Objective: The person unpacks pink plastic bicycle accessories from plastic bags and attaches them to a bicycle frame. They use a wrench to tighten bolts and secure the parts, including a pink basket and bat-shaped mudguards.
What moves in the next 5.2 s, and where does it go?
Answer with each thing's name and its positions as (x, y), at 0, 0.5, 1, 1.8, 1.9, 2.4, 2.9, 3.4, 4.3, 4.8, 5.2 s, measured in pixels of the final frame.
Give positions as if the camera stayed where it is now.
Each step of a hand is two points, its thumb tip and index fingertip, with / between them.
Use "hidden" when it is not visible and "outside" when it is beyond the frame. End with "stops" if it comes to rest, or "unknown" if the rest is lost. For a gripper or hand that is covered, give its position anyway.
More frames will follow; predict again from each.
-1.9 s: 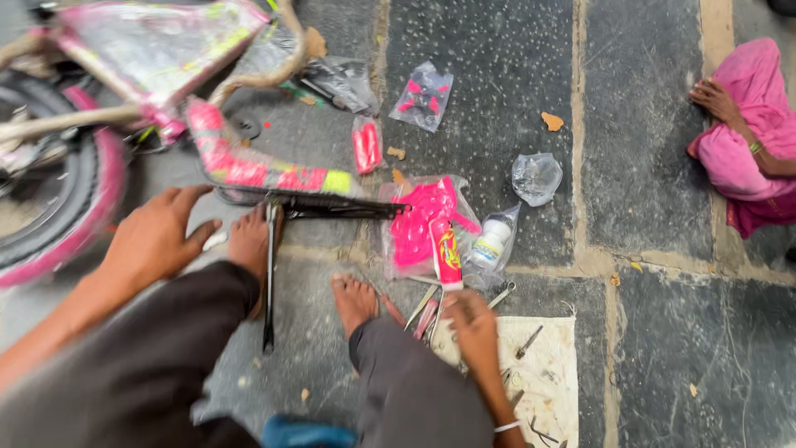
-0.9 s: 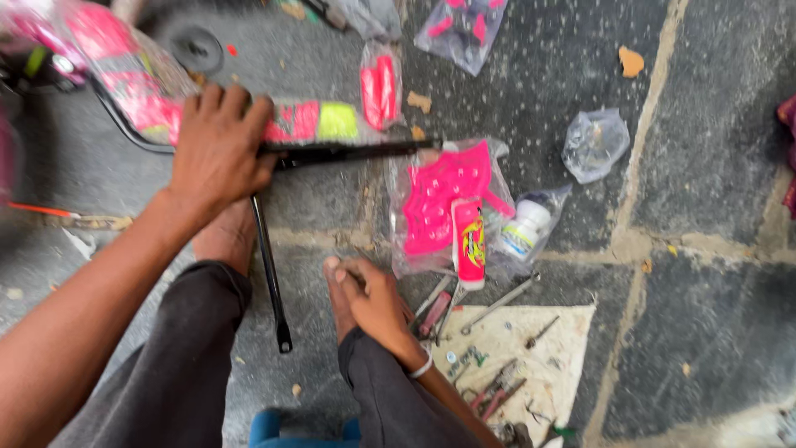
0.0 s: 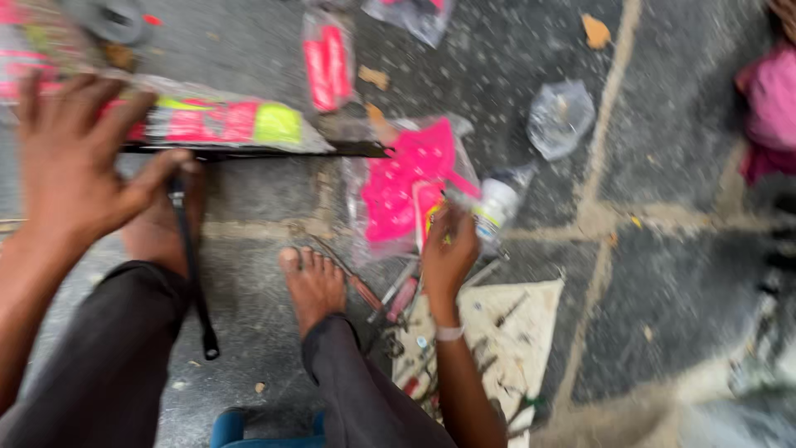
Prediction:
large clear plastic bag: (408, 180) (468, 179) (328, 194) (271, 188) (283, 201) (316, 228) (202, 168) (247, 213) (275, 254) (280, 240) (207, 209)
pink bat-shaped guard: (400, 180) (468, 166) (317, 200) (251, 227) (263, 233) (299, 251) (211, 226) (248, 238) (264, 283) (269, 276) (300, 240)
bubble-wrapped seat on black metal frame: (155, 122) (175, 114) (111, 124) stops
left hand: (184, 159)/(149, 96) (197, 152)/(161, 100) (316, 226)/(328, 182) (194, 182)/(198, 148) (213, 196)/(220, 160) (299, 238)/(294, 216) (185, 190)/(149, 132) (214, 189)/(209, 162) (246, 237)/(251, 198) (170, 158)/(204, 173) (103, 148)/(130, 198)
right hand: (443, 211)/(445, 210) (517, 191)/(524, 185) (352, 190)/(359, 154) (386, 174)/(387, 165) (383, 171)/(383, 164) (449, 153)/(446, 151) (498, 226)/(496, 209) (396, 271)/(391, 264) (446, 244)/(433, 241) (404, 253)/(392, 258) (441, 245)/(428, 244)

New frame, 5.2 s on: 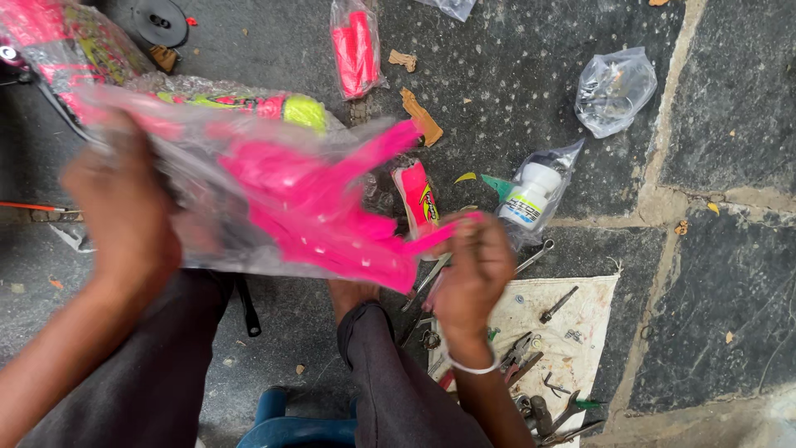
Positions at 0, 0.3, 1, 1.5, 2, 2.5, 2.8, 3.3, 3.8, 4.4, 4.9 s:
large clear plastic bag: (230, 187) (177, 180) hidden hidden hidden hidden hidden hidden hidden hidden hidden
pink bat-shaped guard: (317, 218) (535, 102) (293, 268) (108, 152) (254, 191) (464, 41) (530, 105) (393, 206) (331, 197) (280, 126) (235, 111)
bubble-wrapped seat on black metal frame: (143, 93) (143, 93) (143, 93) (143, 93) (143, 93) (143, 93) (143, 93) (143, 93) (143, 93) (83, 68) (109, 102)
left hand: (119, 126)/(150, 176) (143, 152)/(155, 164) (212, 203)/(227, 183) (100, 193)/(98, 148) (150, 171)/(169, 149) (178, 52)/(232, 72) (146, 88)/(172, 94) (290, 237)/(287, 172) (255, 236)/(264, 192) (242, 110)/(230, 67) (235, 92)/(232, 61)
right hand: (461, 224)/(448, 223) (620, 215)/(595, 218) (442, 189)/(424, 189) (323, 255)/(322, 238) (394, 224)/(410, 192) (479, 68)/(490, 74) (567, 121)/(573, 109) (419, 273)/(414, 232) (373, 216)/(373, 190) (318, 131)/(310, 106) (279, 113)/(272, 92)

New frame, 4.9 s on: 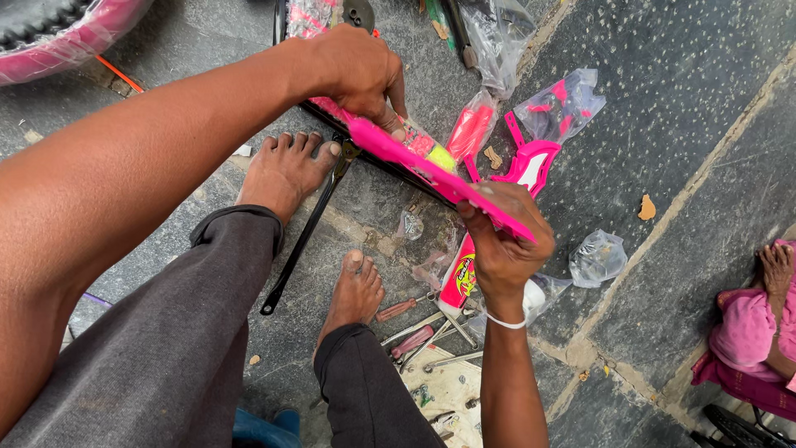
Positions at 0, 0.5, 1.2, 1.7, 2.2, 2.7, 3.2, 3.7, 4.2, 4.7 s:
pink bat-shaped guard: (435, 177) (431, 156) (391, 121) (359, 95) (337, 96) (359, 92) (363, 85) (366, 84) (376, 78) (382, 106)
bubble-wrapped seat on black metal frame: (326, 93) (358, 122) (358, 122) (358, 122) (358, 122) (358, 122) (342, 121) (317, 117) stops
left hand: (391, 136)/(395, 110) (300, 60)/(300, 5) (299, 100)/(308, 64) (329, 117)/(336, 86) (323, 118)/(324, 94) (289, 117)/(284, 97) (301, 124)/(301, 104) (300, 116)/(302, 107) (305, 112)/(311, 113) (303, 115)/(297, 112)
right hand: (466, 201)/(477, 188) (460, 181)/(469, 169) (432, 155)/(438, 138) (418, 138)/(423, 122) (418, 142)/(414, 124) (416, 134)/(414, 118) (402, 118)/(407, 99) (398, 115)/(407, 103) (398, 114)/(409, 91) (316, 187)/(333, 169)

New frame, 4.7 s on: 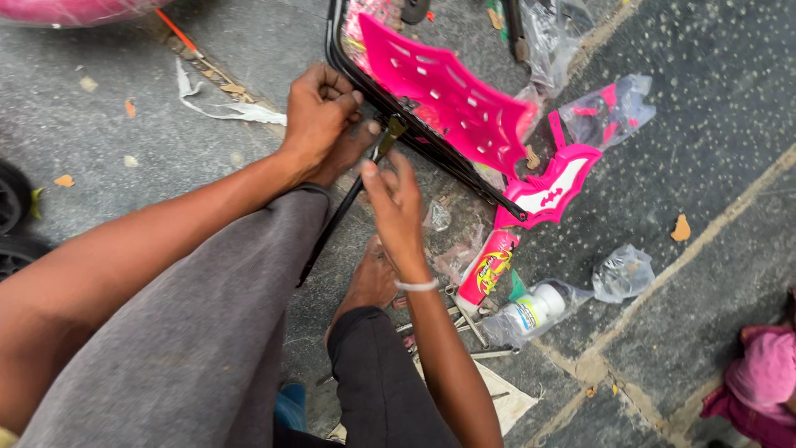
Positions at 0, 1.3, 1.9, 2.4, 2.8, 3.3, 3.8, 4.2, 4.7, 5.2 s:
pink bat-shaped guard: (445, 97) (458, 81) (492, 116) (488, 113) (478, 104) (446, 106) (445, 100) (448, 105) (464, 103) (452, 103)
left hand: (361, 96)/(355, 92) (364, 79)/(389, 57) (348, 86)/(352, 61) (365, 105)/(368, 102) (363, 108)/(362, 101) (351, 104)/(349, 90) (343, 98)/(347, 97) (352, 86)/(358, 94) (357, 96)/(360, 102) (359, 108)/(357, 96)
right hand: (368, 169)/(384, 154) (492, 102)/(514, 106) (513, 134)/(532, 124) (507, 134)/(524, 129) (497, 138)/(510, 142) (477, 152)/(490, 151) (477, 150)/(488, 148) (479, 149)/(492, 148) (491, 131)/(503, 130) (479, 141)/(491, 144)

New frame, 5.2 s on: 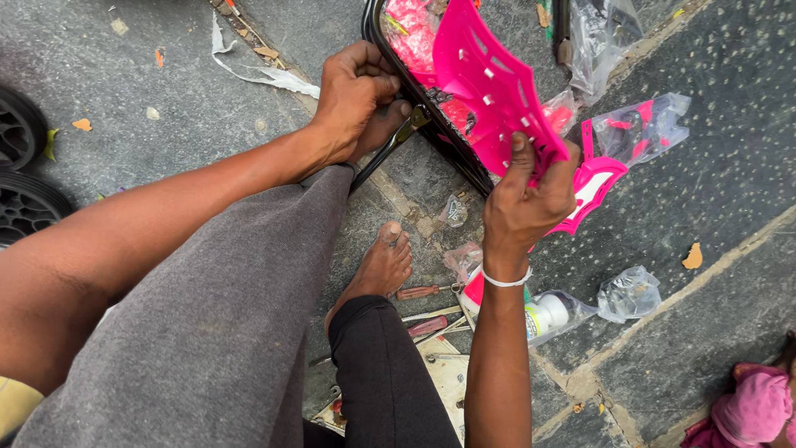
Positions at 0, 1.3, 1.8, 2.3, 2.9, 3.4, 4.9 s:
pink bat-shaped guard: (495, 90) (482, 102) stops
bubble-wrapped seat on black metal frame: (430, 85) (471, 76) stops
small clear screw packet: (453, 212) (453, 212) (440, 241) (459, 250) (464, 251) (450, 272) (487, 255)
bunch of small silver screws: hidden hidden hidden (466, 251) (463, 251) (444, 271) (464, 251)
left hand: (393, 85)/(394, 71) (392, 78)/(391, 74) (476, 256)/(491, 225) (507, 260)/(516, 256) (503, 253)/(511, 249) (509, 228)/(513, 216) (506, 231)/(506, 246)
right hand: (521, 133)/(532, 138) (496, 242)/(506, 237) (472, 261)/(476, 261) (520, 279)/(530, 256) (514, 271)/(512, 258) (498, 283)/(505, 269) (520, 279)/(515, 273)

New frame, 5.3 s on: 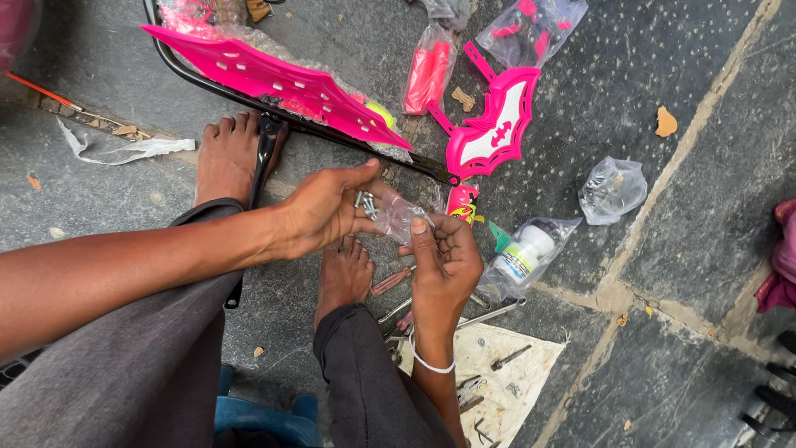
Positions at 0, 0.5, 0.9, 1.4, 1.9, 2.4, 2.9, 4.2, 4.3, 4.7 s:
pink bat-shaped guard: (276, 85) (276, 85) (276, 85) (276, 85) (276, 85) (276, 85) (276, 85) (263, 67) (248, 64) (246, 82)
bubble-wrapped seat on black metal frame: (261, 60) (261, 60) (261, 60) (261, 60) (261, 60) (261, 60) (261, 60) (217, 64) (212, 68) (221, 50)
small clear screw packet: (398, 217) (456, 202) (456, 202) hidden hidden hidden hidden hidden hidden hidden
bunch of small silver screws: (366, 203) (320, 189) (350, 208) (382, 233) (400, 212) (416, 191) stops
left hand: (370, 160)/(390, 195) (337, 153)/(348, 183) (380, 177)/(379, 214) (422, 209)/(412, 210) (357, 236)/(348, 225) (163, 89)/(166, 95) (213, 98)/(213, 86) (166, 60)/(222, 89) stops
right hand: (421, 224)/(423, 221) (464, 213)/(478, 196) (417, 213)/(419, 206) (417, 208)/(398, 208) (425, 221)/(424, 203) (438, 215)/(440, 211) (422, 199)/(431, 195) (311, 89)/(324, 79) (306, 93)/(316, 82) (324, 135)/(312, 117)

